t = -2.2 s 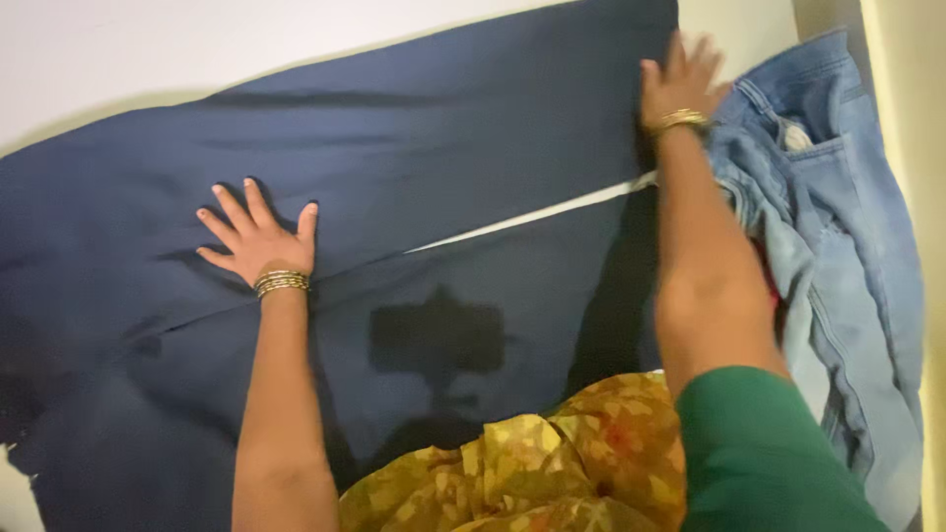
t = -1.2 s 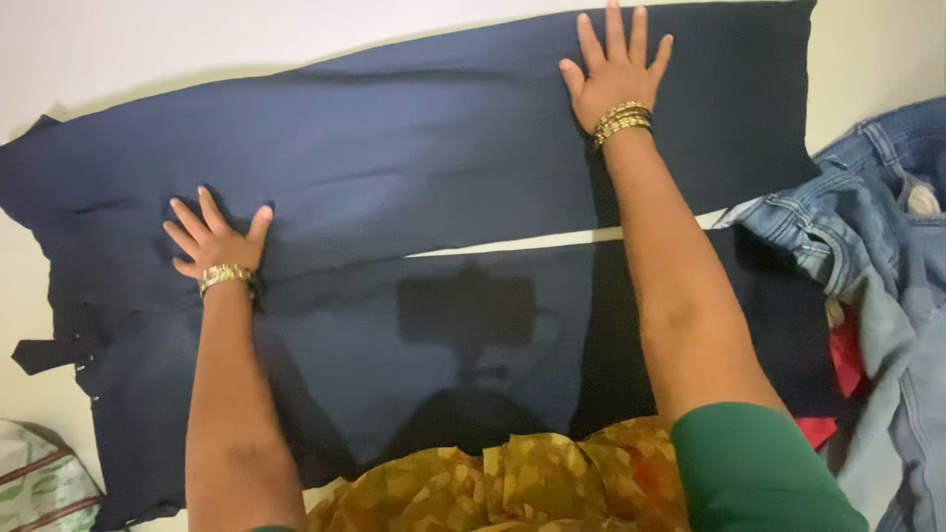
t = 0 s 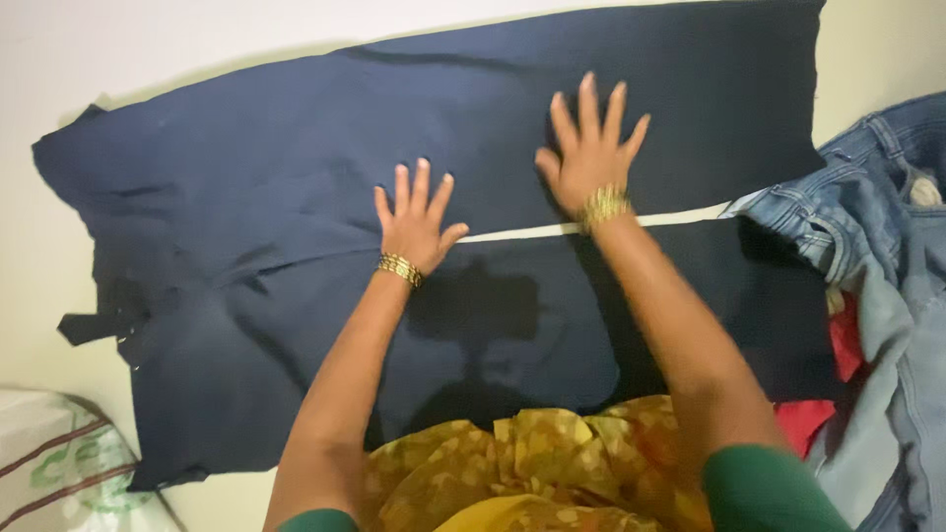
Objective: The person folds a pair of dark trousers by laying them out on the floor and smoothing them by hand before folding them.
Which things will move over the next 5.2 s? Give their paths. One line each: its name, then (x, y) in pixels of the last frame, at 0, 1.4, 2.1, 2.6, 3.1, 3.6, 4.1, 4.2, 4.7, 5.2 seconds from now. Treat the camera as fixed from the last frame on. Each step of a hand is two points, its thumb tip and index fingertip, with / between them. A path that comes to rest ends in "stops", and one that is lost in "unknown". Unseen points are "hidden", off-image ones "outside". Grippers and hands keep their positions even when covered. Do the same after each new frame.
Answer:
left hand: (470, 227)/(450, 173) (246, 456)/(218, 435) (138, 352)/(93, 367) (135, 353)/(113, 354) (130, 342)/(93, 344) (149, 331)/(102, 327) (77, 343)/(47, 341) (67, 334)/(27, 334) (130, 286)/(126, 265) (105, 324)/(102, 319)
right hand: (539, 158)/(560, 100) (555, 414)/(557, 346) (502, 446)/(511, 369) (506, 446)/(518, 370) (509, 444)/(522, 368) (510, 442)/(523, 367) (507, 443)/(521, 367) stops

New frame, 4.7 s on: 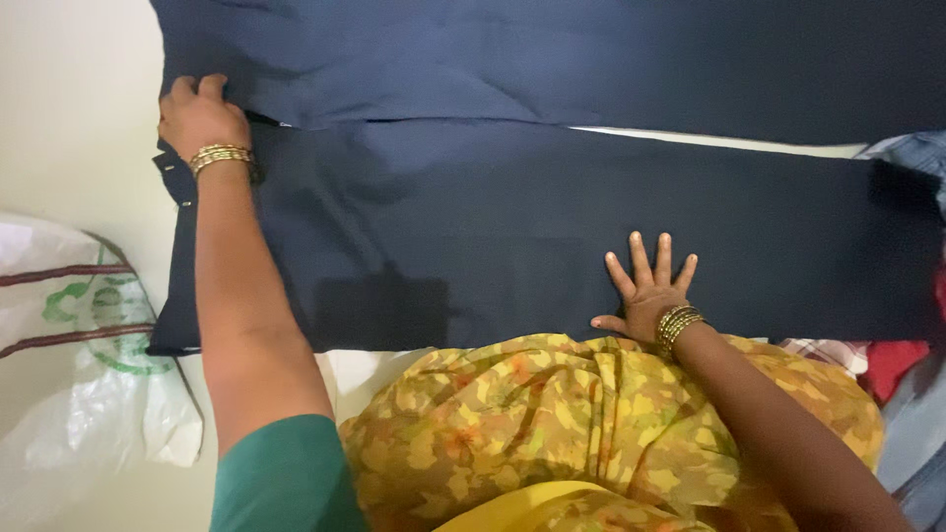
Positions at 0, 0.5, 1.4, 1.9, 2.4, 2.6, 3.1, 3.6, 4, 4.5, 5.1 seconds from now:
dark navy trousers: (540, 126) (546, 126) (575, 121) (539, 117) (526, 141) (537, 155) (539, 182) (539, 170) (520, 166) (512, 150) (515, 150)
left hand: (220, 104)/(217, 79) (194, 141)/(189, 136) (439, 278)/(433, 251) (453, 271)/(434, 256) (383, 253)/(373, 259) (346, 278)/(313, 261) (272, 291)/(239, 291) (295, 287)/(268, 288) (214, 243)/(197, 245) (211, 255)/(182, 255) (193, 209)/(210, 230)

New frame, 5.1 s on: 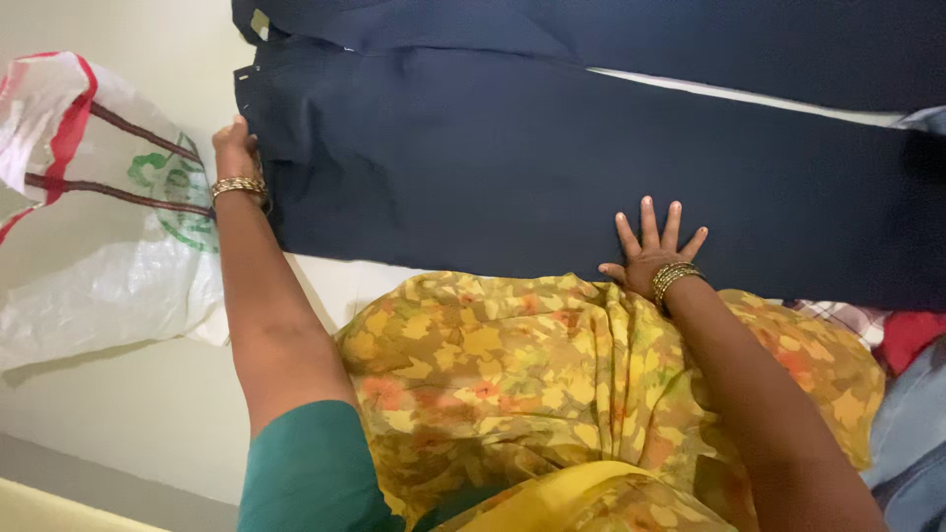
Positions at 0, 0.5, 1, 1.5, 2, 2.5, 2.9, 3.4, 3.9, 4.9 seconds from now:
dark navy trousers: (576, 96) (571, 95) (581, 93) (581, 93) (581, 93) (606, 89) (611, 68) (625, 68) (625, 68) (623, 88)
left hand: (244, 116)/(257, 141) (247, 100)/(252, 82) (306, 88)/(252, 38) (320, 168)/(270, 136) (320, 213)/(278, 190) (555, 245)/(538, 233) (493, 201)/(469, 210) (604, 216)/(593, 138) (607, 220)/(584, 133) (548, 228)/(523, 192)
right hand: (598, 266)/(619, 216) (597, 267)/(618, 217) (597, 264)/(618, 214) (598, 262)/(620, 212) (601, 263)/(621, 212) (607, 230)/(607, 202) (775, 224)/(815, 172) (669, 204)/(678, 157) (882, 159)/outside (863, 226)/(882, 235)

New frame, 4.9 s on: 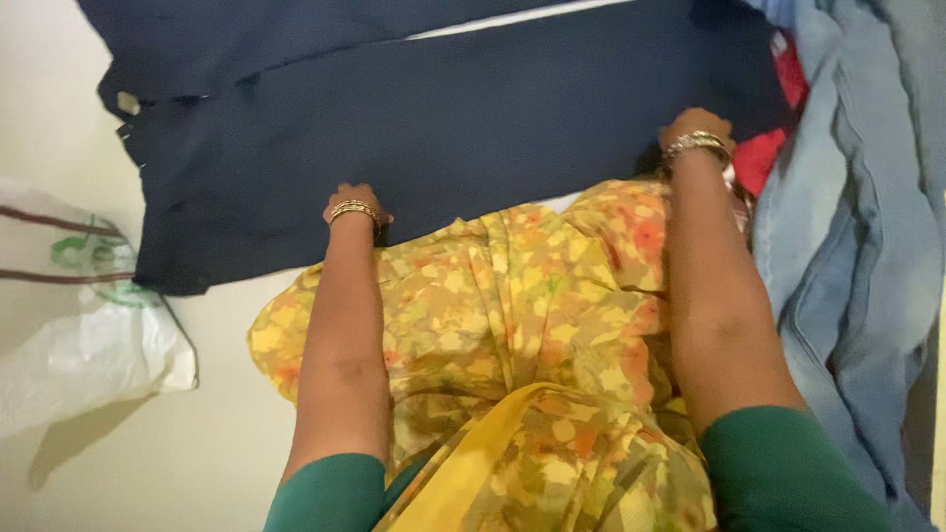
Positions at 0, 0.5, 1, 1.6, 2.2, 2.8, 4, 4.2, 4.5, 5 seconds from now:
dark navy trousers: (414, 81) (427, 86) (403, 78) (402, 58) stops
left hand: (393, 222)/(365, 198) (444, 228)/(431, 233) (337, 208)/(308, 216) (402, 149)/(366, 116) (253, 159)/(210, 144) (388, 166)/(361, 121) (374, 122)/(329, 81) (276, 113)/(220, 95) (201, 134)/(153, 132) (254, 129)/(201, 106)
right hand: (663, 130)/(687, 132) (533, 182)/(532, 164) (590, 126)/(604, 115) (465, 163)/(467, 124) (464, 165)/(466, 127) (454, 159)/(458, 122) (443, 118)/(451, 73) stops

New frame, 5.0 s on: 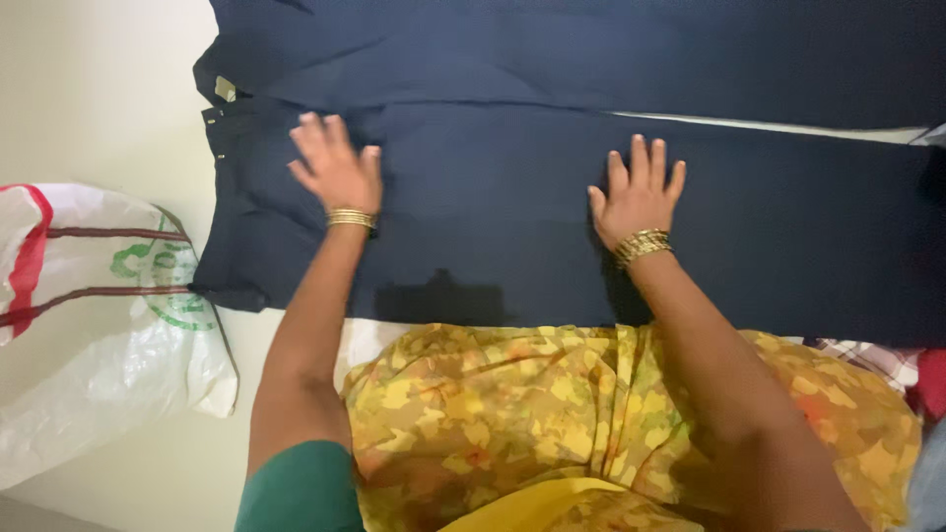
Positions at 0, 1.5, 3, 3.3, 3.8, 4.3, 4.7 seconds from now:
dark navy trousers: (576, 121) (586, 142) (602, 151) (604, 123) (642, 97) stops
left hand: (378, 150)/(331, 117) (277, 186)/(289, 216) (370, 227)/(354, 221) (460, 280)/(449, 268) (468, 213)/(465, 211) (618, 206)/(611, 163) (619, 203)/(611, 160)
right hand: (589, 188)/(611, 150) (626, 269)/(667, 221) (632, 265)/(668, 218) (601, 273)/(604, 246) (881, 228)/(881, 229) (684, 207)/(699, 160) (859, 157)/(910, 119)

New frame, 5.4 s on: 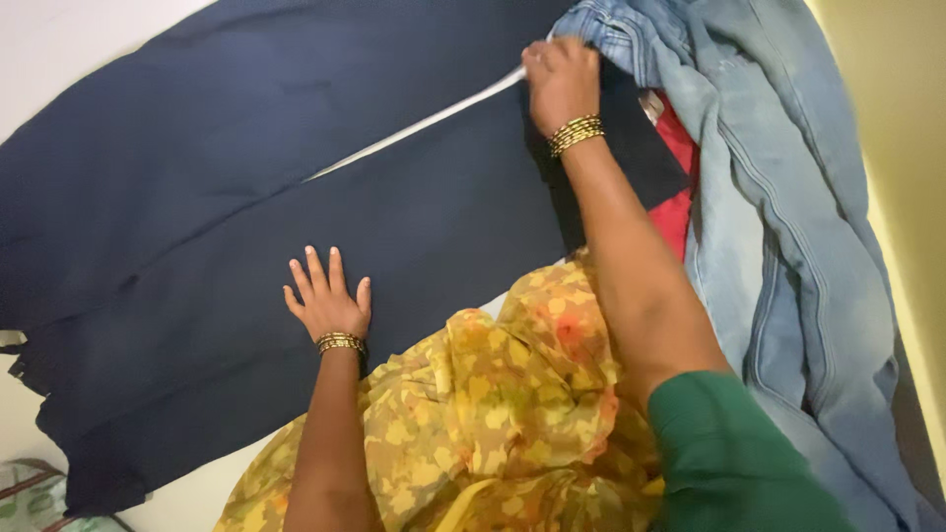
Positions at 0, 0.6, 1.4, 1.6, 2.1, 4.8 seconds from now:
dark navy trousers: (310, 185) (310, 193) (311, 199) (313, 200) (308, 202) (289, 204)
left hand: (365, 278)/(333, 250) (361, 287)/(327, 259) (360, 294)/(326, 264) (358, 294)/(322, 264) (207, 257)/(169, 237) (14, 233)/outside
right hand: (530, 70)/(530, 56) (588, 29)/(600, 19) (555, 42)/(557, 35) (553, 46)/(566, 44) (571, 53)/(568, 55) outside

